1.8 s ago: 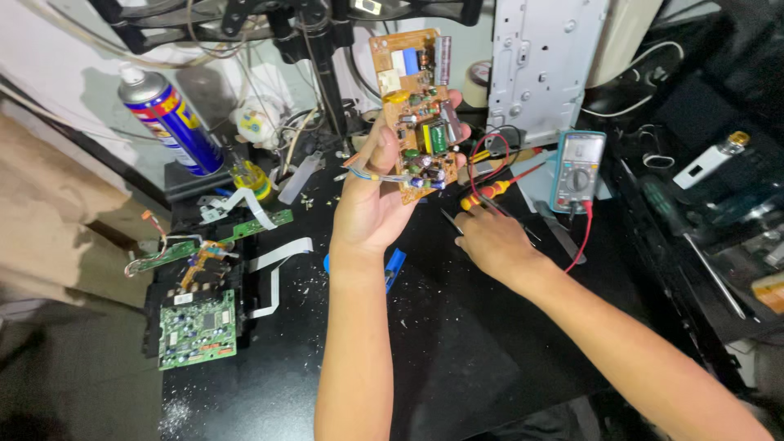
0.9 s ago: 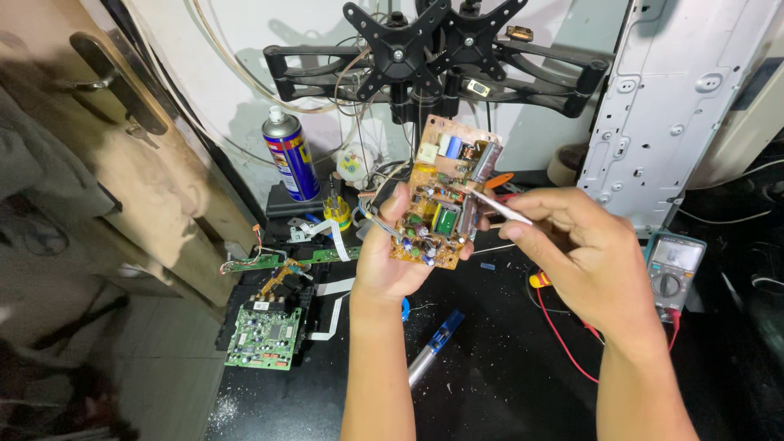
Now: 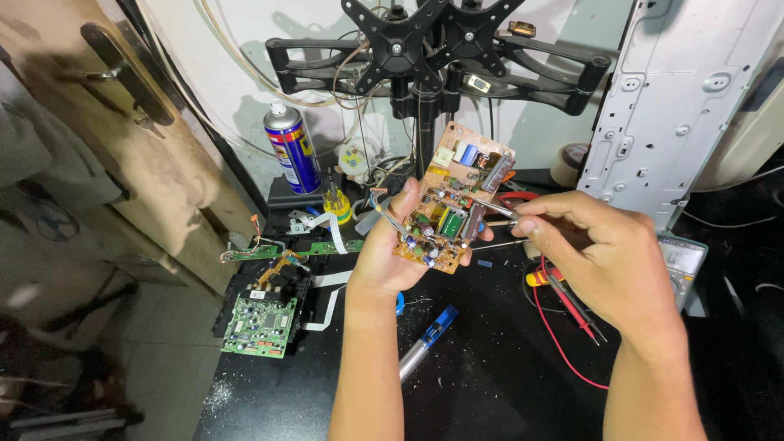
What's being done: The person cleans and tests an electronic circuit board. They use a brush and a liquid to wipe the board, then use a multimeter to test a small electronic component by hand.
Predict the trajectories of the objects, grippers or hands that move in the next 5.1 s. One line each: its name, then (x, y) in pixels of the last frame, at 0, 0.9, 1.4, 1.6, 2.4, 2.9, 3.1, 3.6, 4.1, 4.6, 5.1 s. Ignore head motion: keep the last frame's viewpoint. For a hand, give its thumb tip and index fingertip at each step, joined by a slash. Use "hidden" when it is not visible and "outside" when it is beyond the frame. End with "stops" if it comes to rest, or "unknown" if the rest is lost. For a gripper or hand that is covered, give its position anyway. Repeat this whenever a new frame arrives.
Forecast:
brown and green power supply circuit board: (456, 198) (466, 205) (469, 201) (469, 198) (470, 202) (471, 201) (470, 200) (460, 197) (463, 181) (454, 178) (441, 170)
metal tweezers: (511, 214) (500, 209) (501, 205) (504, 203) (506, 204) (506, 205) (509, 206) (515, 206) (533, 185) (527, 205) (549, 192)
left hand: (406, 179)/(469, 181) (429, 183)/(481, 191) (430, 180)/(484, 189) (430, 179)/(485, 186) (432, 181)/(486, 191) (436, 184)/(484, 191) (433, 181)/(483, 190) (419, 182)/(479, 183) (432, 184)/(448, 138) (455, 205)/(398, 131) (459, 205)/(401, 134)
right hand: (530, 225)/(526, 207) (509, 212)/(512, 216) (510, 208)/(518, 214) (510, 206)/(520, 207) (513, 208)/(523, 214) (515, 208)/(522, 216) (517, 209)/(522, 212) (523, 211)/(520, 208) (537, 191)/(529, 193) (522, 190)/(497, 206) (559, 188)/(522, 194)

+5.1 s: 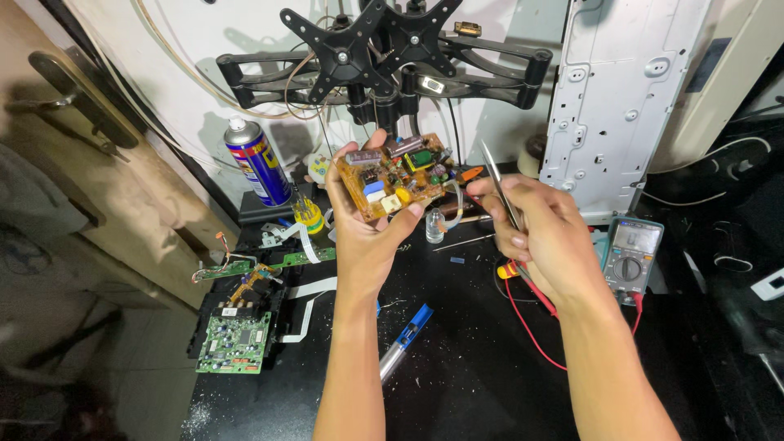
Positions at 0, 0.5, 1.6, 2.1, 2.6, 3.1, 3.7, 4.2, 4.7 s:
brown and green power supply circuit board: (396, 176) (406, 168) (416, 172) (413, 168) (413, 164) (410, 168) stops
metal tweezers: (500, 190) (449, 216) (451, 213) (453, 216) (446, 216) (444, 218) stops
left hand: (417, 209)/(354, 145) (427, 208)/(366, 158) (433, 214)/(385, 159) (430, 209)/(373, 159) (430, 203)/(373, 159) (398, 193)/(367, 160) (397, 197)/(369, 157) (373, 195)/(346, 152) (376, 196)/(351, 153)
right hand: (509, 185)/(476, 193) (460, 220)/(448, 235) (447, 223)/(444, 215) (444, 223)/(451, 210) (438, 222)/(446, 212) (433, 222)/(443, 216) (437, 226)/(446, 215) (435, 230)/(442, 209) (435, 235)/(442, 215)

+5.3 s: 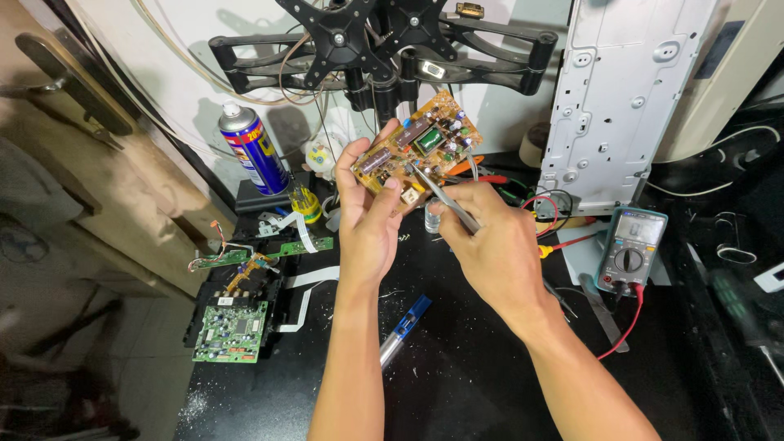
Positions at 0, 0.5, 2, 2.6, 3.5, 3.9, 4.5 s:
brown and green power supply circuit board: (416, 152) (413, 152) (405, 150) (406, 149) (405, 153) stops
metal tweezers: (447, 200) (448, 203) (437, 204) (438, 205) (431, 205) stops
left hand: (396, 179)/(368, 138) (391, 180)/(365, 137) (391, 175)/(356, 152) stops
right hand: (444, 211)/(448, 195) (447, 215)/(450, 197) (433, 216)/(440, 196) (434, 215)/(437, 199) (426, 215)/(434, 193) stops

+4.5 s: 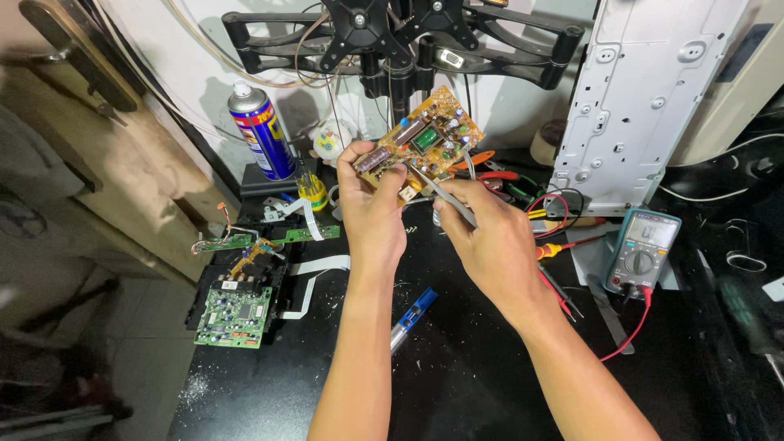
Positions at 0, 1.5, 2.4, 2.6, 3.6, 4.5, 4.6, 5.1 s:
brown and green power supply circuit board: (416, 146) (438, 146) (428, 141) (430, 132) (505, 142) (501, 147) stops
metal tweezers: (445, 196) (452, 186) (476, 161) (509, 167) (559, 163) (561, 174) stops
left hand: (399, 166)/(370, 144) (398, 162)/(390, 139) (394, 162)/(380, 139) (413, 163)/(396, 128) (503, 229)/(462, 120) (489, 205)/(464, 132) (486, 201)/(463, 132) (490, 196)/(467, 137)
right hand: (440, 206)/(448, 186) (453, 190)/(456, 211) (487, 169)/(483, 205) (521, 158)/(503, 196) (580, 142)/(560, 181) (579, 141)/(571, 189) stops

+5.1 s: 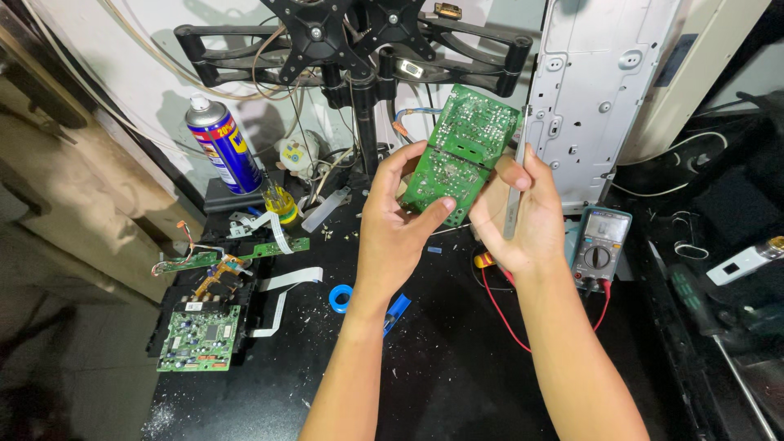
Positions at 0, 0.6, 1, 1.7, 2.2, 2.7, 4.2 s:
left hand: (453, 201)/(427, 144) (439, 180)/(417, 153) (438, 183)/(422, 154) (440, 181)/(427, 162) (452, 205)/(430, 165) (432, 182)/(433, 158) (413, 176)/(432, 165)
right hand: (533, 140)/(528, 185) (523, 148)/(517, 194) (524, 145)/(516, 192) (518, 148)/(512, 194) (521, 148)/(516, 192) (523, 147)/(512, 189) (522, 142)/(513, 186)

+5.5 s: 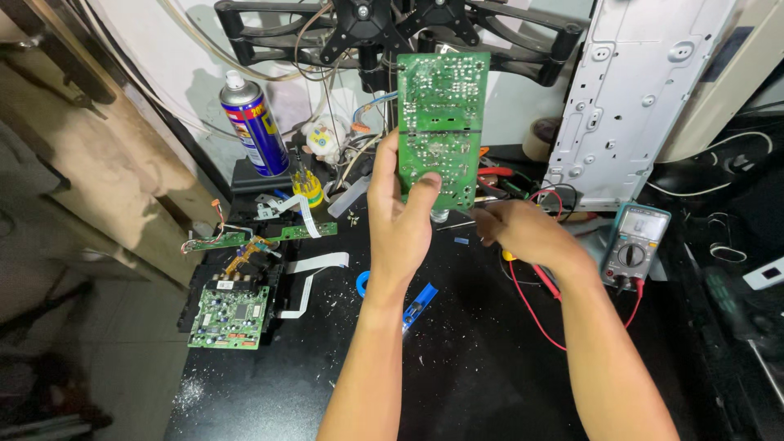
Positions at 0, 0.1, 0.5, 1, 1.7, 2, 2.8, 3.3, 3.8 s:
brown and green power supply circuit board: (441, 131) (448, 133) (455, 142) (439, 141) (428, 128) (441, 129) (475, 134) stops
metal tweezers: (474, 218) (468, 233) (465, 256) (473, 265) (536, 167) (579, 185) (564, 186) (562, 193) (561, 192)
left hand: (436, 177)/(423, 127) (439, 178)/(430, 130) (442, 167)/(441, 141) (435, 173)/(426, 138) (433, 172)/(415, 128) (440, 171)/(426, 125) (463, 190)/(453, 129) stops
right hand: (477, 213)/(485, 231) (466, 229)/(487, 253) (460, 257)/(480, 269) (478, 266)/(476, 264) (546, 163)/(525, 141) (542, 177)/(551, 142) (511, 182)/(532, 169) stops

